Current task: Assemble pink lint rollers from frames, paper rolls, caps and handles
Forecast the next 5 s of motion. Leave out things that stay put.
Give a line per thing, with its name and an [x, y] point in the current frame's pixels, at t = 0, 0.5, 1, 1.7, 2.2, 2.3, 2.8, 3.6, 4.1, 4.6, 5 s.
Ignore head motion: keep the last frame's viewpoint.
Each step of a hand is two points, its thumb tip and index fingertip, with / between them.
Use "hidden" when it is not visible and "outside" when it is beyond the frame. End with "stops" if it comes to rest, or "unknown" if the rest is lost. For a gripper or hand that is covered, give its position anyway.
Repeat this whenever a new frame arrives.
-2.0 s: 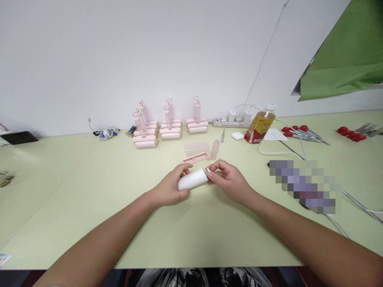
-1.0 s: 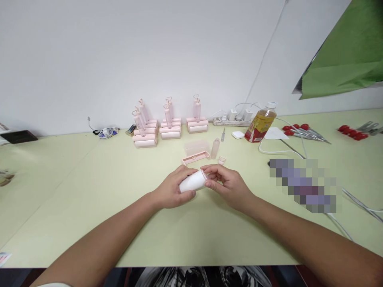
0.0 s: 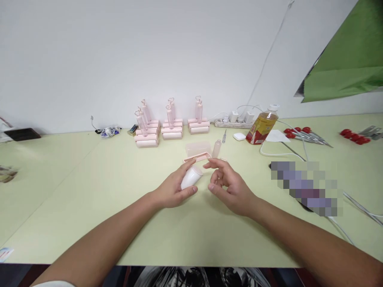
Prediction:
white paper roll: [190, 178] [178, 165] [177, 167] [182, 174] [181, 175] [180, 172] [179, 169] [184, 180] [187, 183] [185, 184] [192, 185]
pink roller frame: [198, 157] [198, 157] [197, 168] [201, 178] [197, 186] [202, 190] [213, 200] [191, 200] [196, 197] [191, 197] [199, 195]
left hand: [196, 189]/[196, 160] [183, 174]/[181, 153] [184, 174]/[181, 153] [187, 186]/[191, 164] [186, 183]/[188, 174] [184, 176]/[186, 165] [183, 162]/[180, 158] [191, 175]/[190, 166] [193, 179]/[193, 167] [192, 186]/[196, 169] [194, 193]/[206, 178]
right hand: [210, 182]/[207, 160] [210, 172]/[207, 157] [211, 179]/[205, 172] [216, 172]/[210, 169] [209, 175]/[203, 170] [209, 176]/[204, 174] [207, 178]/[207, 176] [202, 189]/[202, 184] [201, 178]/[202, 179] [201, 186]/[201, 185] [204, 178]/[198, 187]

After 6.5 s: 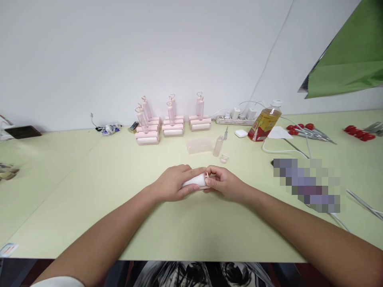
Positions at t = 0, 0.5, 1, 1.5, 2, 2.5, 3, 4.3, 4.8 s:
white paper roll: [195, 181] [194, 177] [194, 175] [188, 169] [191, 175] [190, 177] [190, 176] [184, 162] [184, 162]
pink roller frame: [204, 186] [205, 179] [204, 179] [198, 176] [201, 181] [196, 186] [196, 184] [190, 168] [190, 169]
left hand: [198, 187]/[206, 170] [200, 185]/[199, 170] [200, 184]/[197, 169] [194, 175]/[189, 158] [196, 182]/[192, 158] [164, 148]/[157, 140] [168, 150]/[163, 143] [183, 167]/[183, 157] [183, 166]/[182, 156]
right hand: [204, 181]/[206, 180] [202, 181]/[202, 178] [202, 180]/[198, 177] [204, 178]/[200, 171] [203, 182]/[207, 182] [205, 179]/[207, 180] [205, 178]/[208, 180] [212, 167]/[211, 152] [220, 160]/[213, 156]

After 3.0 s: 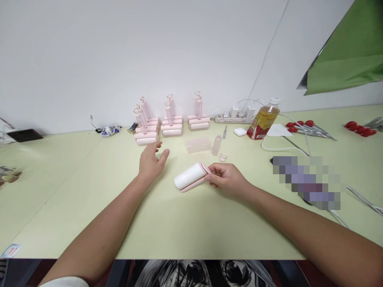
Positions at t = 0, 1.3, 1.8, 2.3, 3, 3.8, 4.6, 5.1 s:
white paper roll: [189, 175] [183, 162] [184, 162] [190, 162] [183, 163] stops
pink roller frame: [194, 183] [189, 167] [189, 169] [193, 166] [189, 167] [189, 167] [189, 167] [186, 169]
translucent handle tube: [216, 144] [216, 144] [220, 144] [205, 167] [199, 178] [199, 182] [198, 185] [202, 171]
pink handle cap with loop: [223, 158] hidden hidden [217, 180] [215, 175] [213, 178] [211, 183] [219, 175]
left hand: [167, 150]/[162, 143] [182, 167]/[182, 157] [182, 166]/[181, 156] [188, 174]/[194, 158] [195, 185]/[199, 173] [198, 190]/[199, 180] [197, 191]/[197, 181] [192, 176]/[186, 155]
right hand: [204, 177]/[207, 179] [211, 166]/[210, 151] [219, 159]/[213, 155] [215, 180]/[214, 176] [212, 174]/[216, 174] [206, 182]/[222, 194] [204, 185]/[219, 196] [209, 180]/[201, 172]

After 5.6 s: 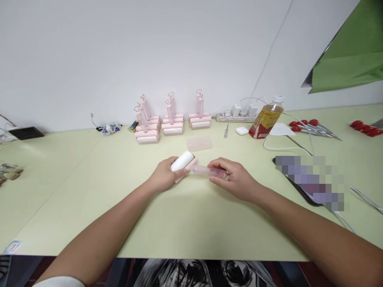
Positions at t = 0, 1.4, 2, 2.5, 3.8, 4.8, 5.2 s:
white paper roll: [182, 161] [188, 161] [197, 157] [194, 157] [203, 145] hidden hidden
pink roller frame: [188, 167] [194, 167] [203, 162] [200, 163] [200, 139] [201, 124] [201, 124]
translucent handle tube: [204, 171] [206, 174] [213, 169] [210, 170] [205, 121] [201, 112] [201, 112]
pink handle cap with loop: [223, 174] hidden hidden hidden [204, 110] [201, 101] [201, 101]
translucent pink roller cover: [199, 143] [199, 143] [201, 142] [186, 147] [203, 146] [201, 130] [201, 130]
left hand: [188, 170]/[184, 165] [197, 168]/[191, 164] [199, 145]/[198, 133] [182, 153]/[182, 148] [182, 154]/[183, 161] [187, 163]/[189, 166] [188, 164]/[189, 166]
right hand: [212, 177]/[209, 171] [210, 180]/[202, 171] [212, 174]/[218, 176] [209, 175]/[215, 178] [203, 132]/[206, 134] [165, 122]/[170, 118] [161, 122]/[168, 122]

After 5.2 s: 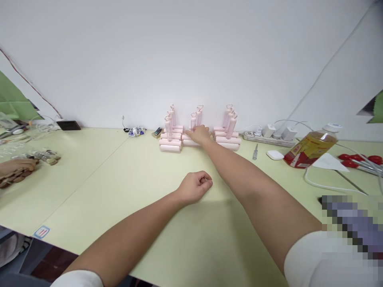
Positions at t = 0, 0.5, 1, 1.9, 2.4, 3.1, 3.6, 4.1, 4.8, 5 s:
assembled pink lint roller: [192, 139] [206, 161] [219, 189] [243, 166] [249, 168] stops
pink roller frame with handle: [191, 132] [203, 151] [214, 172] [202, 166] [210, 193] [214, 191] [214, 191] [222, 213] [221, 209] [220, 207]
translucent pink roller cover: hidden hidden hidden [199, 174] [205, 190] [206, 164] [204, 167] stops
white paper roll: hidden hidden hidden [199, 172] [204, 188] [208, 184] [210, 178] [222, 196] [223, 194] [221, 189]
left hand: [212, 182]/[212, 184] [187, 157]/[182, 154] [213, 177]/[209, 168] [195, 172]/[190, 155] [214, 180]/[209, 164] [206, 169]/[210, 158] [222, 188]/[216, 177] [231, 212]/[231, 201] [230, 206]/[231, 198] [229, 199]/[230, 191]
right hand: [185, 131]/[192, 132] [202, 147]/[204, 152] [215, 178]/[215, 174] [251, 156]/[258, 150] [224, 211]/[220, 209] [230, 209]/[227, 210] [228, 209]/[225, 204] [236, 203]/[233, 191] [236, 203]/[238, 191] [233, 200]/[239, 192]

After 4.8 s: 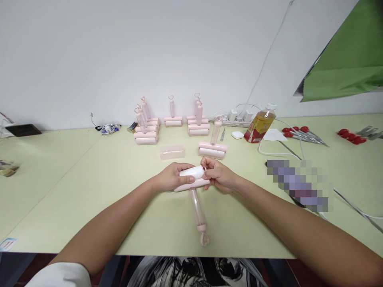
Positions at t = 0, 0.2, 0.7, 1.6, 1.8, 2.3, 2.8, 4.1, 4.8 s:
pink roller frame with handle: [192, 185] [192, 184] [196, 193] stops
white paper roll: [192, 172] [191, 168] [188, 164] [189, 163] [190, 164] [190, 164] [190, 167] [195, 147] [188, 147]
round pink end cap: hidden hidden [203, 161] [204, 167] [205, 166] [205, 167] [204, 169] [200, 173] [200, 173]
left hand: [197, 180]/[200, 175] [196, 175]/[199, 170] [186, 173]/[186, 154] [184, 164]/[177, 157] [184, 163]/[177, 156] [184, 162]/[176, 157] [185, 163]/[173, 160] [177, 167]/[181, 166] [186, 170]/[184, 174]
right hand: [203, 177]/[205, 168] [201, 176]/[206, 168] [203, 171]/[201, 160] [202, 166]/[200, 162] [203, 165]/[201, 162] [203, 166]/[201, 164] [202, 171]/[200, 166] [198, 145]/[193, 134] [205, 165]/[204, 171]

